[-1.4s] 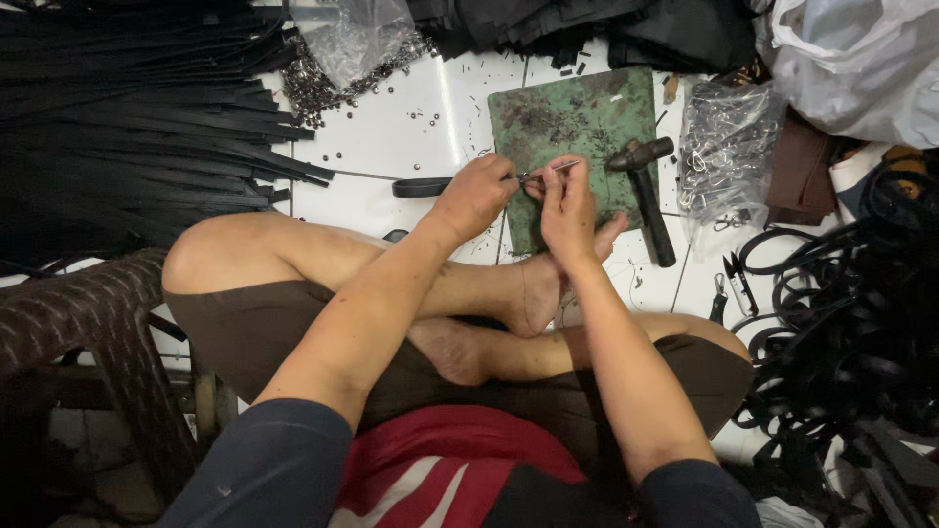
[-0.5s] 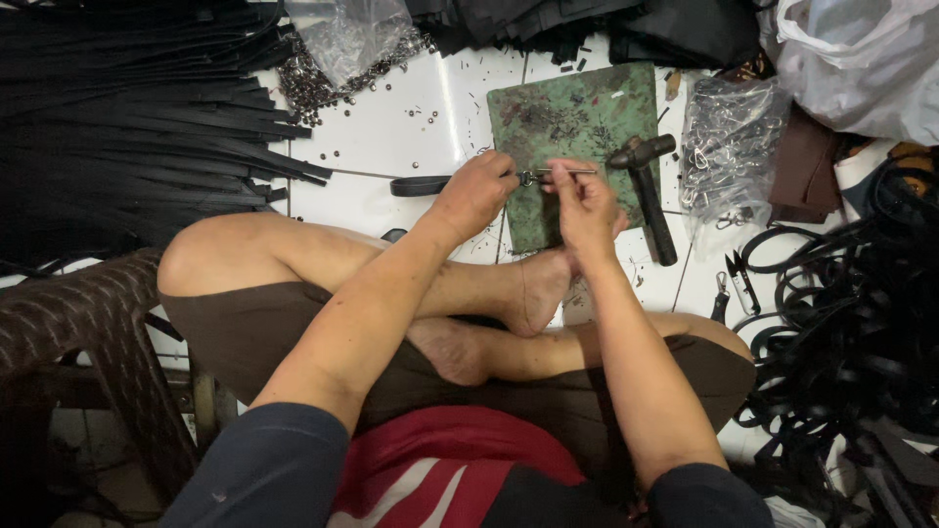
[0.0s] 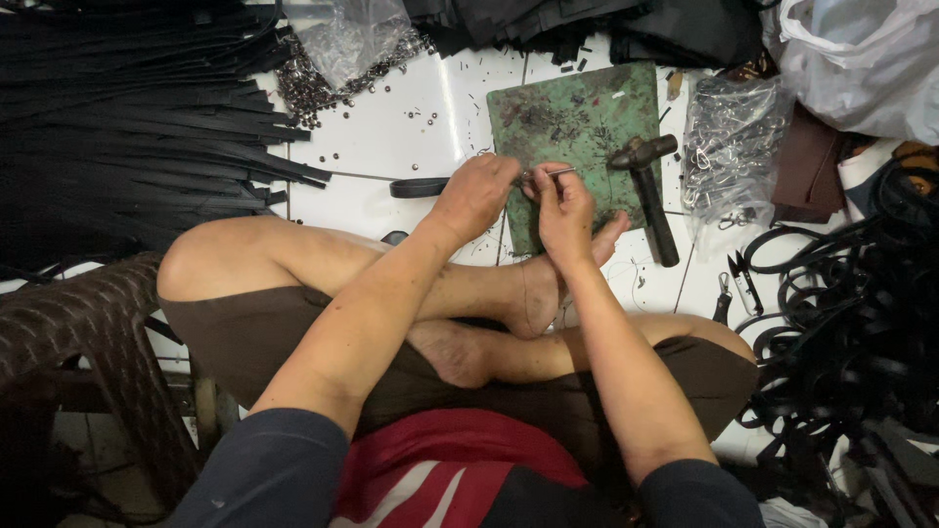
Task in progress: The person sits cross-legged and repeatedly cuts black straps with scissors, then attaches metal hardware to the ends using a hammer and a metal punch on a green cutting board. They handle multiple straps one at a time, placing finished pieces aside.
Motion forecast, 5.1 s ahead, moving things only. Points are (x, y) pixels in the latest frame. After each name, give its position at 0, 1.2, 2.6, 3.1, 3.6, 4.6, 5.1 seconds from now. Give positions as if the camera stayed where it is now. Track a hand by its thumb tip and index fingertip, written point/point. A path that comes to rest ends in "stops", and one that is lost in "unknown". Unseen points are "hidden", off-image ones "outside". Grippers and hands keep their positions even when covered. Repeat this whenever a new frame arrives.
black strap loop with metal clasp: (436, 188) (437, 187) (441, 187) (443, 133) (425, 178) (550, 236) (352, 258)
thin metal punch: (553, 172) (532, 178) (537, 180) (532, 203) (531, 211) (574, 259) (592, 201)
dark-handled hammer: (651, 198) (651, 198) (589, 216) (655, 180) (660, 201) stops
left hand: (507, 188)/(512, 176) (533, 183)/(536, 174) (526, 188)/(533, 182) (499, 182)/(519, 158) (504, 176)/(500, 175) (542, 255)/(550, 237) (460, 202)/(469, 180)
right hand: (544, 171)/(536, 168) (527, 186)/(521, 182) (582, 243)/(592, 211) (650, 192)/(661, 159) (541, 220)/(554, 213) (588, 267)/(563, 252) (588, 207)/(584, 194)

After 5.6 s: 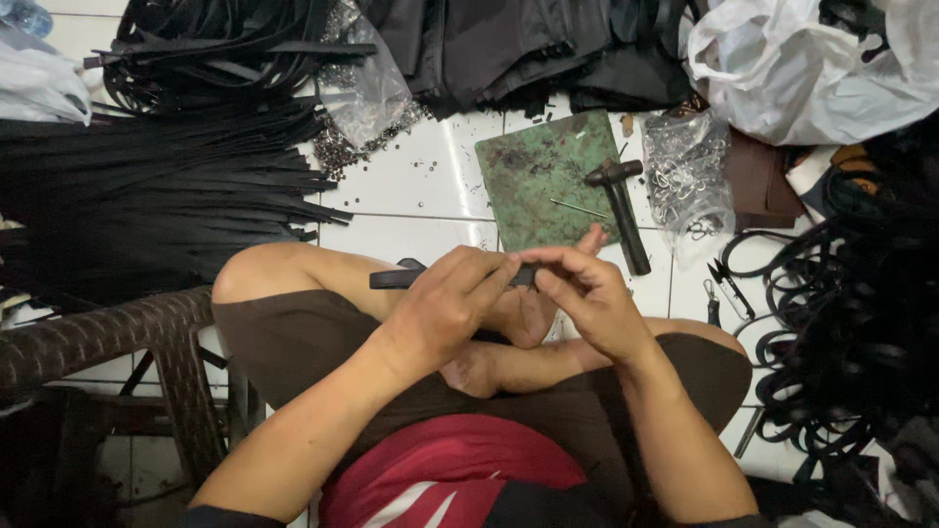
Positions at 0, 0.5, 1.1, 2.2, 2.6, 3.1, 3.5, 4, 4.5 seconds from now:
black strap loop with metal clasp: (417, 277) (498, 305) (497, 315) (499, 307) (402, 340) (411, 313) (406, 299) (409, 291) (409, 291)
left hand: (506, 283)/(517, 265) (517, 325)/(521, 295) (511, 331)/(512, 301) (510, 316)/(507, 306) (544, 318)/(569, 266) (532, 295)/(515, 284) (529, 292)/(513, 282) (543, 309)/(552, 267) (542, 301)/(548, 260)
right hand: (538, 274)/(522, 252) (551, 301)/(545, 269) (559, 336)/(561, 324) (571, 297)/(567, 272) (564, 284)/(562, 273) (549, 288)/(542, 280) (562, 264)/(557, 255) (568, 254)/(565, 247) (565, 255)/(559, 249)

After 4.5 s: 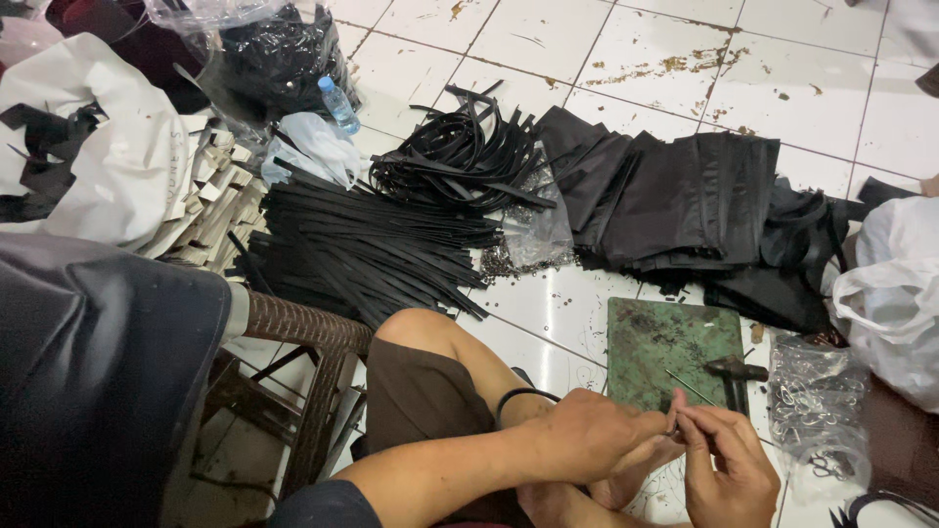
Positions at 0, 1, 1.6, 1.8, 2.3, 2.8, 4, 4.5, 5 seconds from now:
black strap loop with metal clasp: (534, 392) (539, 405) (538, 413) (575, 359) (450, 145) (439, 173) hidden hidden hidden
left hand: (653, 451)/(666, 417) (654, 439)/(635, 419) (644, 415)/(643, 381) (596, 356)/(599, 357) (425, 116)/(426, 122) (400, 151)/(391, 148) (455, 307)/(466, 295) (454, 279)/(456, 270) (557, 373)/(559, 363)
right hand: (688, 416)/(684, 409) (683, 421)/(678, 407) (655, 419)/(650, 408) (646, 395)/(640, 380) (582, 390)/(637, 332) (581, 389)/(636, 335) (677, 406)/(675, 405) (854, 495)/(849, 484) (843, 488)/(839, 485)

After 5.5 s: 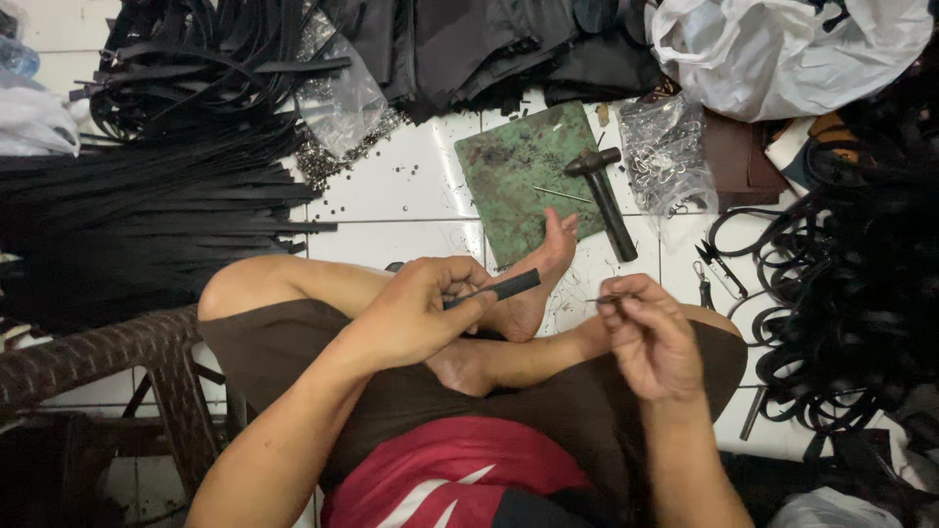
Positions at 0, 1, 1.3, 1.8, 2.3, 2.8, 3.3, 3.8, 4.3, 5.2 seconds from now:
flat black strap: (462, 298) (488, 300) (514, 307) (486, 297) (478, 311) (485, 337) (485, 340) (490, 342) (226, 344) (265, 382)
silver swivel clasp: (603, 301) (533, 173) stops
large orange-handled scissors: hidden (691, 495) (691, 495) (650, 495) (660, 478) (570, 430) (566, 424) (568, 418) (824, 403) (728, 310)
left hand: (488, 299)/(492, 298) (521, 301)/(530, 298) (539, 313)/(561, 297) (526, 291)/(523, 305) (522, 309)/(527, 315) (532, 345)/(548, 331) (532, 345)/(549, 338) (535, 350)/(550, 336) (231, 303)/(245, 321) (278, 378)/(284, 374)
right hand: (629, 303)/(618, 287) (737, 331)/(739, 323) (737, 304)/(742, 299) (676, 498)/(691, 487) (660, 502)/(681, 465) (588, 470)/(546, 423) (585, 464)/(543, 423) (573, 455)/(542, 419) (799, 396)/(830, 380) (727, 369)/(730, 347)

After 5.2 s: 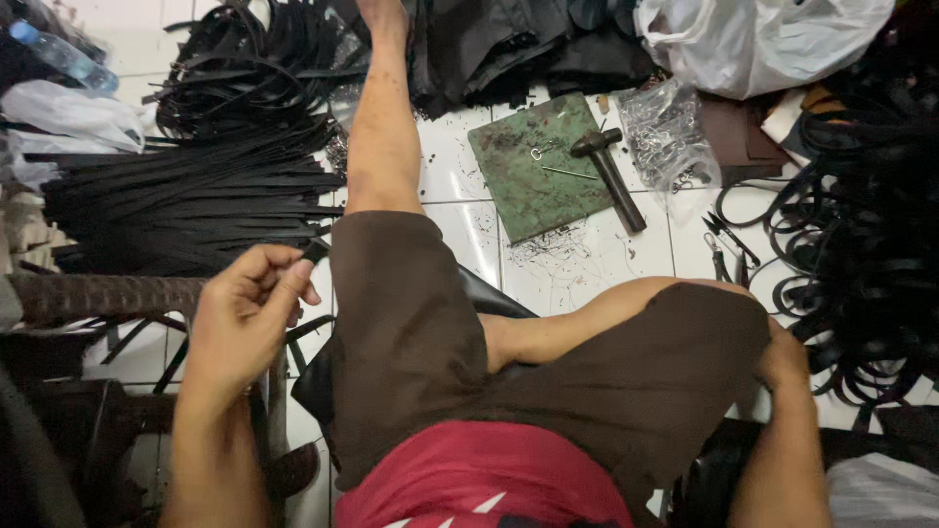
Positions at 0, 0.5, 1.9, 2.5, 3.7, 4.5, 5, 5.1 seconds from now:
flat black strap: (293, 271) (409, 222) (492, 235) (508, 241) (407, 275) (500, 242) (404, 212) (420, 207)
silver swivel clasp: (540, 151) (540, 151) (555, 220) (567, 227) (541, 242) (570, 237) (580, 216) (579, 214)
left hand: (305, 267)/(310, 268) (432, 213)/(435, 208) (530, 222)/(538, 216) (544, 235)/(541, 222) (522, 249)/(524, 247) (491, 240)/(493, 246) (268, 225)/(274, 208) (322, 231)/(332, 205)
right hand: (752, 344)/(753, 324) (560, 156)/(556, 138) (564, 217)/(554, 219) (555, 223)/(541, 225) (533, 247)/(530, 250) (552, 239)/(550, 244) (564, 213)/(566, 226) (563, 212)/(567, 227)

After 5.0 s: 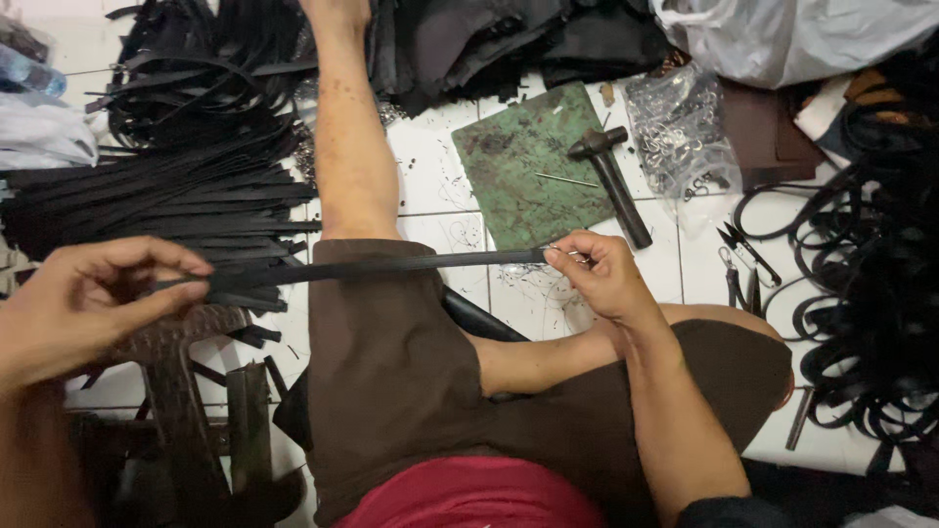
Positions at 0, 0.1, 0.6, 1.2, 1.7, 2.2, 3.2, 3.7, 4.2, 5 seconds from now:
flat black strap: (359, 267) (375, 267) (494, 271) (428, 218) (427, 227) (431, 223) (434, 224) (433, 220) (434, 225) (440, 227)
silver swivel clasp: (566, 255) (565, 255) (551, 266) (547, 228) (531, 212) stops
left hand: (199, 298)/(207, 276) (250, 321)/(261, 286) (516, 274)/(521, 261) (513, 229)/(513, 228) (499, 212)/(500, 210) (498, 214)/(506, 213) (505, 220)/(510, 221) stops
right hand: (548, 252)/(551, 265) (547, 252)/(551, 268) (539, 275)/(541, 283) (532, 230)/(532, 234) (521, 216)/(524, 213) (510, 213)/(509, 208) (517, 212)/(514, 210) (523, 216)/(519, 215) (725, 198)/(722, 198) (572, 188)/(578, 183)

